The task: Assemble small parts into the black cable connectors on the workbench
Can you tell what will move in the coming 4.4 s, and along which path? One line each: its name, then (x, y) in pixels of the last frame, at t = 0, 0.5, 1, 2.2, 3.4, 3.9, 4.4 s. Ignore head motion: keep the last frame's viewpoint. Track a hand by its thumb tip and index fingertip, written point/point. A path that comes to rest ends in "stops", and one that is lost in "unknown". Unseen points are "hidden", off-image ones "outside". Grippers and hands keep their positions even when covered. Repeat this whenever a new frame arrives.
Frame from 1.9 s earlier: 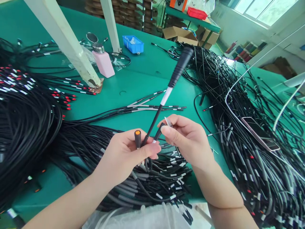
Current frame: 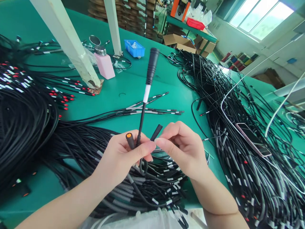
thin metal blade tool: (171, 140) (177, 134) (177, 133) (179, 132) (174, 143) (175, 135) (174, 137)
right hand: (155, 139)/(165, 144) (168, 129)/(169, 135) (166, 129)/(169, 136) (168, 125)/(170, 133) (164, 136)/(166, 143) (166, 133)/(168, 137) (164, 134)/(164, 141)

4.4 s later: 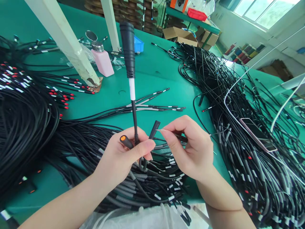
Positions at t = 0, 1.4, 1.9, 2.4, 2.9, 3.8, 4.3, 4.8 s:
branched black cable with orange-tipped connectors: (137, 139) (137, 139) (145, 140) (140, 141) (139, 142) (138, 142) (136, 143) (136, 144)
thin metal blade tool: (174, 133) (168, 135) (166, 125) (176, 133) (176, 135) (171, 133) (174, 136) (168, 131)
left hand: (155, 142)/(146, 150) (156, 144)/(148, 153) (159, 141)/(150, 164) (156, 142)/(151, 156) (155, 142)/(150, 155) (156, 143)/(149, 157) (155, 142)/(146, 160) (154, 142)/(150, 155)
right hand: (164, 131)/(164, 138) (165, 129)/(169, 134) (162, 131)/(155, 130) (165, 133)/(157, 134) (165, 134)/(157, 135) (162, 134)/(156, 136) (164, 135)/(155, 136) (164, 132)/(157, 129)

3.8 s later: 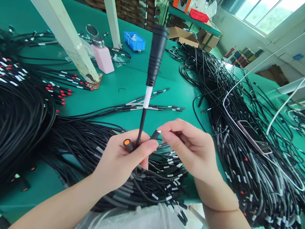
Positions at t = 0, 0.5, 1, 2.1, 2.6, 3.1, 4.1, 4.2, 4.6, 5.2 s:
thin metal blade tool: (173, 133) (175, 136) (169, 131) (175, 140) (175, 140) (174, 140) (177, 137) stops
right hand: (163, 134)/(157, 136) (164, 136)/(156, 136) (165, 133)/(158, 129) (167, 137)/(151, 133) (165, 136)/(151, 132) (163, 138)/(151, 133) (166, 135)/(156, 131) (164, 136)/(154, 134) stops

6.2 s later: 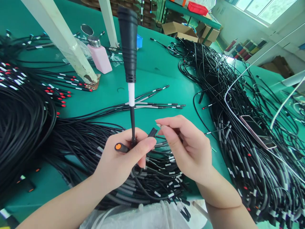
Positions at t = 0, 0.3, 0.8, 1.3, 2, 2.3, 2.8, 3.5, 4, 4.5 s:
thin metal blade tool: (174, 132) (172, 147) (169, 150) (168, 151) (167, 135) (167, 136) (166, 135) stops
left hand: (152, 140)/(149, 152) (155, 140)/(147, 150) (154, 142)/(145, 151) (155, 143)/(144, 153) (151, 136)/(155, 149) (153, 139)/(155, 150) (151, 137)/(154, 149) (154, 139)/(153, 150) (151, 140)/(155, 153) (153, 142)/(154, 153)
right hand: (162, 130)/(155, 124) (155, 134)/(155, 133) (155, 135)/(157, 135) (154, 140)/(157, 136) (160, 135)/(143, 126) (159, 136)/(142, 127) (159, 138)/(142, 128) (159, 139)/(144, 129) (160, 135)/(144, 131) (159, 138)/(145, 130)

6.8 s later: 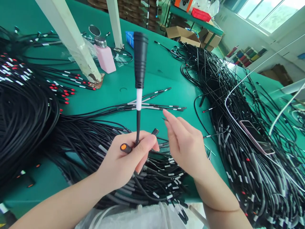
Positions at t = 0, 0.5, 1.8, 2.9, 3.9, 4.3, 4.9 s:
branched black cable with orange-tipped connectors: (137, 142) (137, 139) (141, 143) (143, 140) (158, 144) (160, 146) (162, 144)
thin metal blade tool: (166, 121) (169, 126) (174, 131) (181, 130) (186, 138) (185, 134) (187, 139)
left hand: (152, 135)/(155, 153) (153, 136)/(157, 151) (158, 141)/(161, 152) (157, 141)/(161, 149) (171, 146)/(166, 160) (159, 129)/(161, 145) (148, 119)/(152, 137)
right hand: (170, 127)/(159, 114) (171, 131)/(158, 115) (161, 135)/(164, 137) (172, 119)/(167, 114) (177, 124)/(170, 115) (176, 121)/(171, 126) (176, 129)/(178, 133)

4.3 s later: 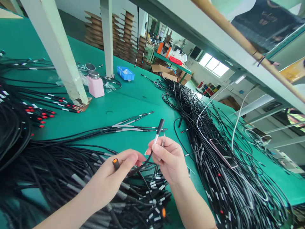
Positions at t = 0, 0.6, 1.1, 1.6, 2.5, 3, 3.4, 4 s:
branched black cable with orange-tipped connectors: (141, 167) (142, 165) (139, 159) (135, 162) (132, 165) (135, 162) hidden hidden
thin metal blade tool: (160, 155) (160, 158) (164, 154) (180, 138) (159, 146) (164, 138) (179, 134) (189, 138)
small bunch of black cables with white labels: (120, 127) (120, 127) (120, 127) (120, 127) (120, 127) (120, 127) (131, 125) (151, 133)
left hand: (140, 151)/(143, 166) (132, 143)/(134, 160) (138, 153)/(134, 148) (141, 164)/(131, 168) (139, 153)/(141, 166) (132, 154)/(128, 165) (137, 130)/(132, 114) (153, 137)/(151, 132)
right hand: (152, 144)/(151, 148) (150, 151)/(155, 154) (155, 143)/(161, 146) (175, 129)/(176, 125) (153, 138)/(148, 135) (159, 131)/(156, 133) (174, 125)/(169, 127) (184, 125)/(178, 125)

